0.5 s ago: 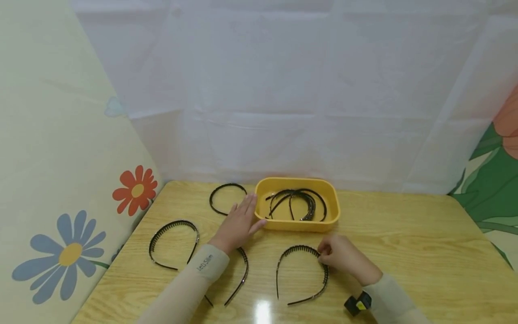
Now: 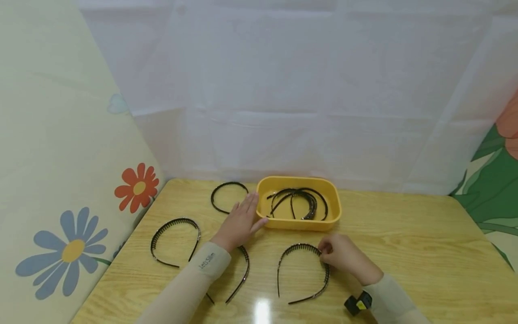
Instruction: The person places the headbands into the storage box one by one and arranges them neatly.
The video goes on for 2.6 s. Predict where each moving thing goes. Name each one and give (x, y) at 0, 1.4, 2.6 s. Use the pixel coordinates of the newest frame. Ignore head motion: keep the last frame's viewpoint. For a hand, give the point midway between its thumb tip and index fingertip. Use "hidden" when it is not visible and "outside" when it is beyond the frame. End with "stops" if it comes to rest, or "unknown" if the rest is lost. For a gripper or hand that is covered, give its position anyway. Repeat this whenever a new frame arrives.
black toothed headband: (303, 272) (311, 227) hidden
right hand: (302, 253) (314, 212) unknown

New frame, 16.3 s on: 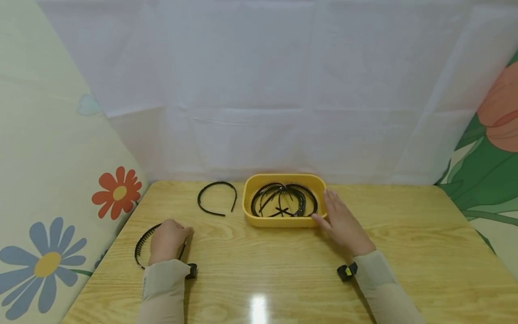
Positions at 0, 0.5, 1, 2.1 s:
black headband with silver trim: (159, 247) (160, 243) (167, 238) hidden

